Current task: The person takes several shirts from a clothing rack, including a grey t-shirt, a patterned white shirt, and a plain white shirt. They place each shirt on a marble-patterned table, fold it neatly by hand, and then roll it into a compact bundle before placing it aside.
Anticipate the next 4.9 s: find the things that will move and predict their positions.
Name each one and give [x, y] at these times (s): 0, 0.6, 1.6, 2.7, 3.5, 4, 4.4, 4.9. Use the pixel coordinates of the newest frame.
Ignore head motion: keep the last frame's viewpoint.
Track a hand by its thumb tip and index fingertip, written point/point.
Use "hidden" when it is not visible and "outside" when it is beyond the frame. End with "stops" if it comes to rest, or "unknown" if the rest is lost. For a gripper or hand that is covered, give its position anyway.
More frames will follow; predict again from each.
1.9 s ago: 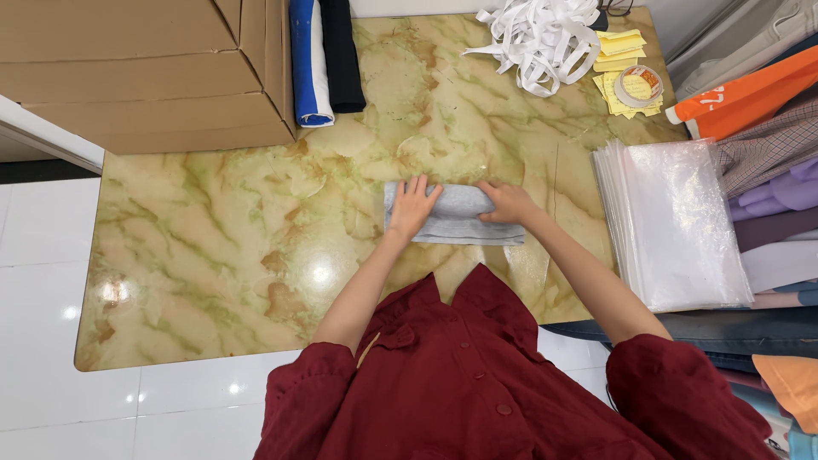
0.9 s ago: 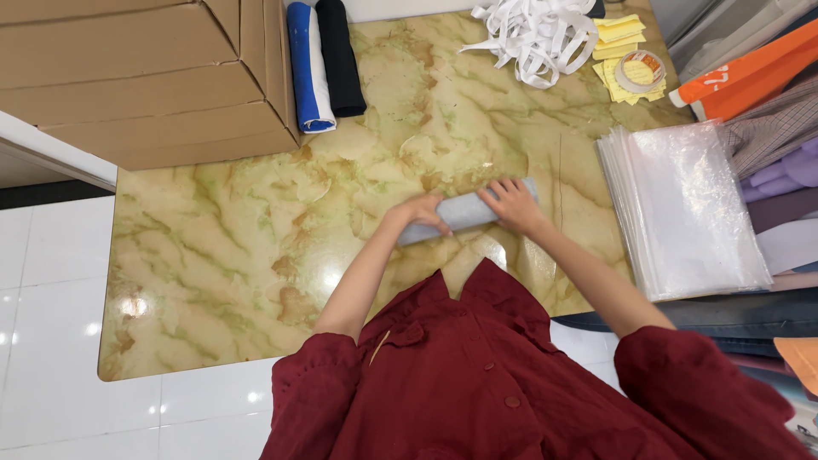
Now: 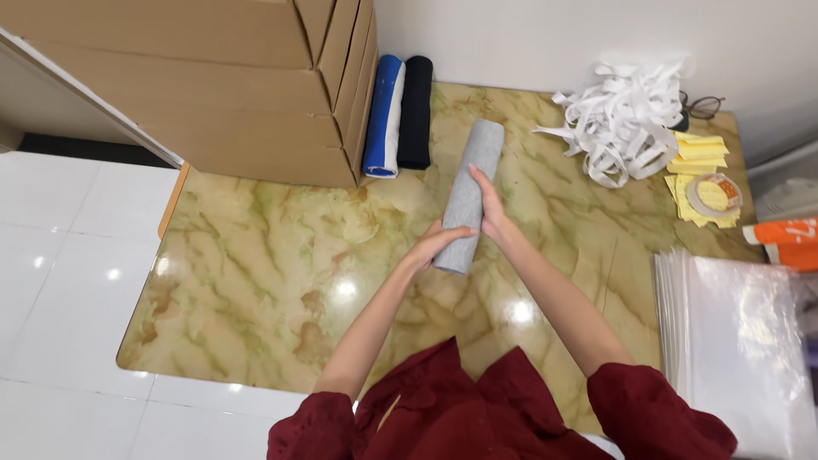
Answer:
grey t-shirt: [469, 195] [444, 111] [440, 120] stops
left hand: [489, 230]/[464, 216] [454, 136]/[429, 141] [476, 199]/[478, 194] outside outside outside outside outside
right hand: [466, 160]/[462, 172] [453, 152]/[464, 142] [629, 242]/[623, 230] outside outside outside outside outside

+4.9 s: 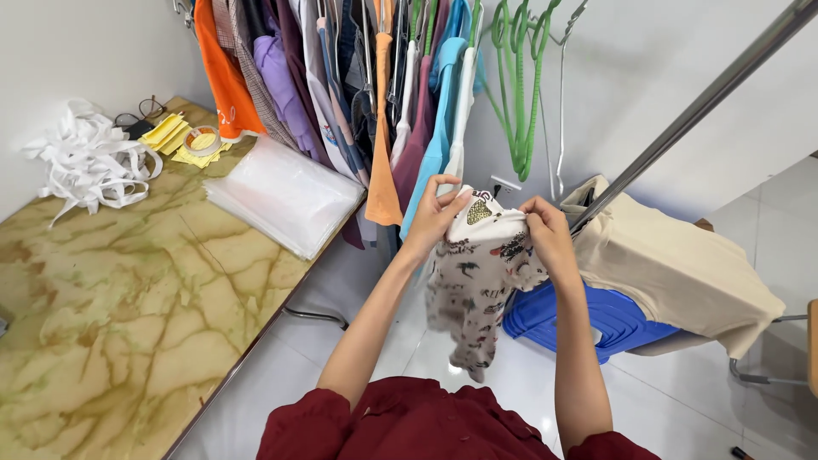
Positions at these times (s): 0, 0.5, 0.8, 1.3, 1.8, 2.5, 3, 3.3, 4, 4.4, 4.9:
patterned white shirt: [478, 275] [411, 293] [393, 293] [326, 366] outside [237, 435] [231, 440] [219, 459] [228, 438] [206, 455] outside
left hand: [469, 194]/[460, 185] [413, 217]/[413, 208] [387, 239]/[384, 228] [288, 341]/[283, 317] outside outside outside outside outside/[107, 455] outside outside
right hand: [533, 222]/[516, 220] [432, 236]/[423, 221] [376, 262]/[376, 239] [287, 339]/[289, 340] [225, 432]/[219, 428] [255, 372]/[259, 371] [260, 356]/[268, 355] [264, 392]/[267, 394] [195, 390]/[206, 385] outside outside

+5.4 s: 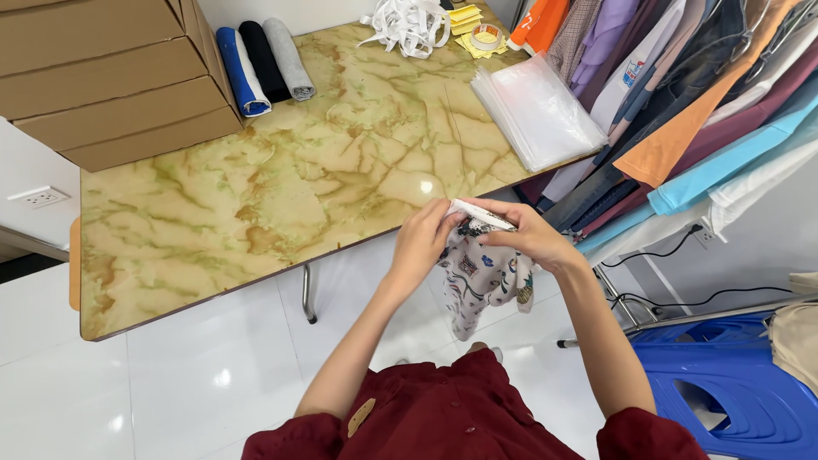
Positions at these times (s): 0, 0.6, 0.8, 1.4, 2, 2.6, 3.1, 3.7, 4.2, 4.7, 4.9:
patterned white shirt: [483, 266] [433, 253] [408, 240] [394, 235] [378, 180] [371, 180] [374, 183] [375, 191] [373, 182] [378, 191] [379, 194]
left hand: [464, 216]/[456, 215] [431, 198]/[424, 194] [424, 204]/[412, 201] [381, 187]/[364, 174] [353, 134]/[341, 124] [360, 156]/[348, 147] [359, 165]/[350, 155] [325, 156]/[310, 158] [324, 137]/[327, 143] [335, 165]/[339, 168] [329, 172]/[330, 167]
right hand: [474, 242]/[460, 200] [474, 229]/[461, 214] [451, 218]/[448, 218] [434, 182]/[436, 182] [393, 124]/[398, 125] [399, 138]/[420, 137] [396, 143]/[402, 138] [385, 137]/[391, 129] [389, 136]/[390, 132] [397, 138]/[394, 142] [394, 145]/[392, 136]

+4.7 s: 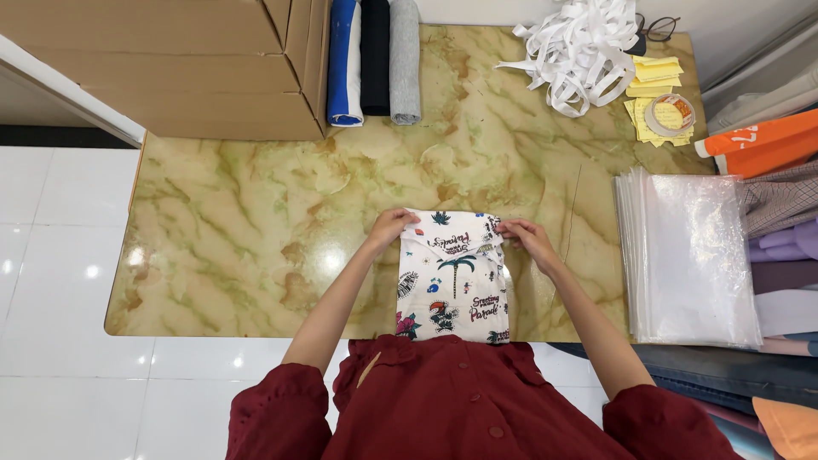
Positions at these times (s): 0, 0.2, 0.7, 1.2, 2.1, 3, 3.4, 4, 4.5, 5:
left hand: [416, 216]/[420, 218] [406, 217]/[410, 211] [414, 209]/[420, 192] [415, 229]/[417, 218] [423, 231]/[428, 213] [444, 229]/[459, 209] [469, 239]/[462, 208] [444, 237]/[449, 220] [432, 241]/[442, 234] [411, 247]/[438, 229]
right hand: [504, 223]/[498, 222] [496, 224]/[499, 209] [483, 220]/[482, 206] [486, 225]/[488, 214] [487, 226]/[483, 209] [473, 237]/[477, 217] [473, 236]/[471, 213] [474, 241]/[473, 229] [479, 246]/[476, 233] [477, 249]/[475, 239]

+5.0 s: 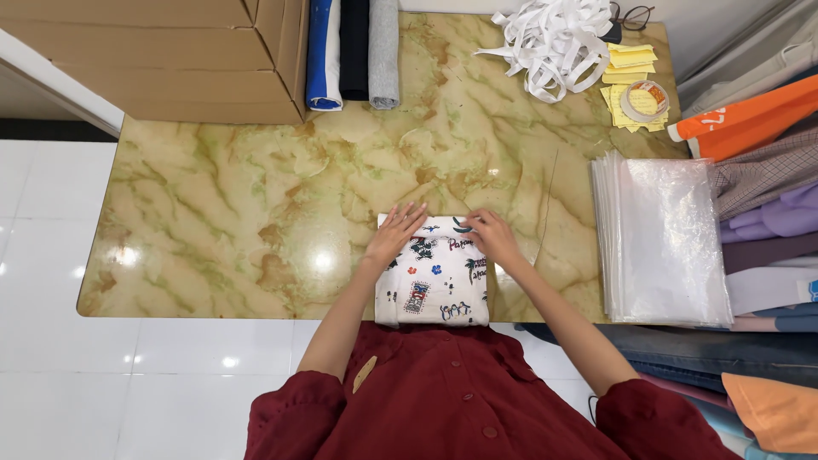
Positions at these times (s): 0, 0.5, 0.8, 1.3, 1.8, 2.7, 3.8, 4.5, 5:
patterned white shirt: [432, 268] [434, 270] [435, 270] [432, 269] [431, 270] [440, 266] [436, 268] [447, 248] [447, 250]
left hand: [399, 233]/[427, 214] [421, 233]/[423, 214] [412, 223]/[419, 206] [393, 219]/[423, 200] [422, 230]/[439, 213] [418, 223]/[422, 202] [413, 239]/[407, 217] [402, 243]/[376, 229] [399, 241]/[385, 242]
right hand: [465, 234]/[463, 225] [463, 242]/[462, 219] [465, 234]/[465, 214] [466, 226]/[464, 209] [465, 228]/[465, 225] [465, 229]/[464, 207] [457, 242]/[455, 218] [468, 226]/[466, 209] [461, 226]/[469, 214]

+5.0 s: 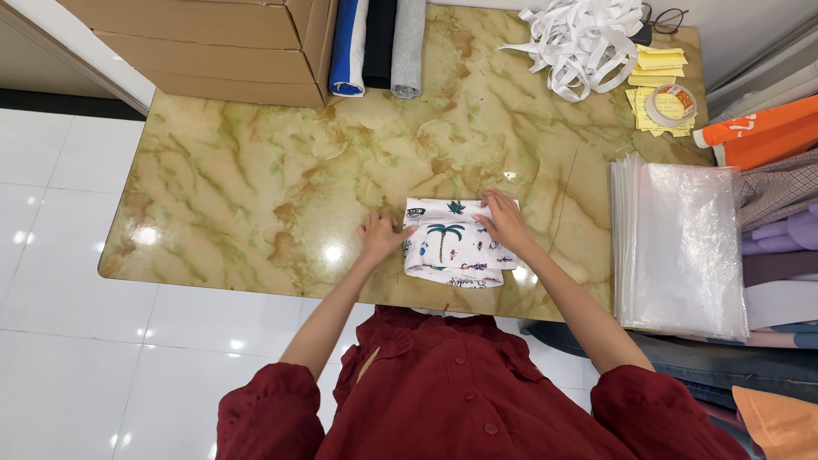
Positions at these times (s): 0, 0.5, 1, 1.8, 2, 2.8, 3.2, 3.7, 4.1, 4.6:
patterned white shirt: [458, 240] [460, 242] [457, 230] [455, 230] [460, 230] [470, 227] [439, 206] [399, 88] [377, 4] outside
left hand: [411, 228]/[397, 228] [428, 218]/[421, 203] [426, 217]/[431, 193] [440, 224]/[437, 199] [433, 231]/[440, 208] [444, 239]/[448, 211] [456, 217]/[452, 206] [413, 86]/[410, 95] [389, 2]/[374, 7] [388, 6]/outside
right hand: [474, 217]/[483, 206] [479, 223]/[478, 212] [491, 234]/[487, 208] [484, 231]/[483, 211] [482, 239]/[479, 216] [495, 245]/[492, 214] [473, 187]/[458, 162] [392, 107]/[399, 117] [392, 39]/[401, 54] [423, 50]/[421, 52]

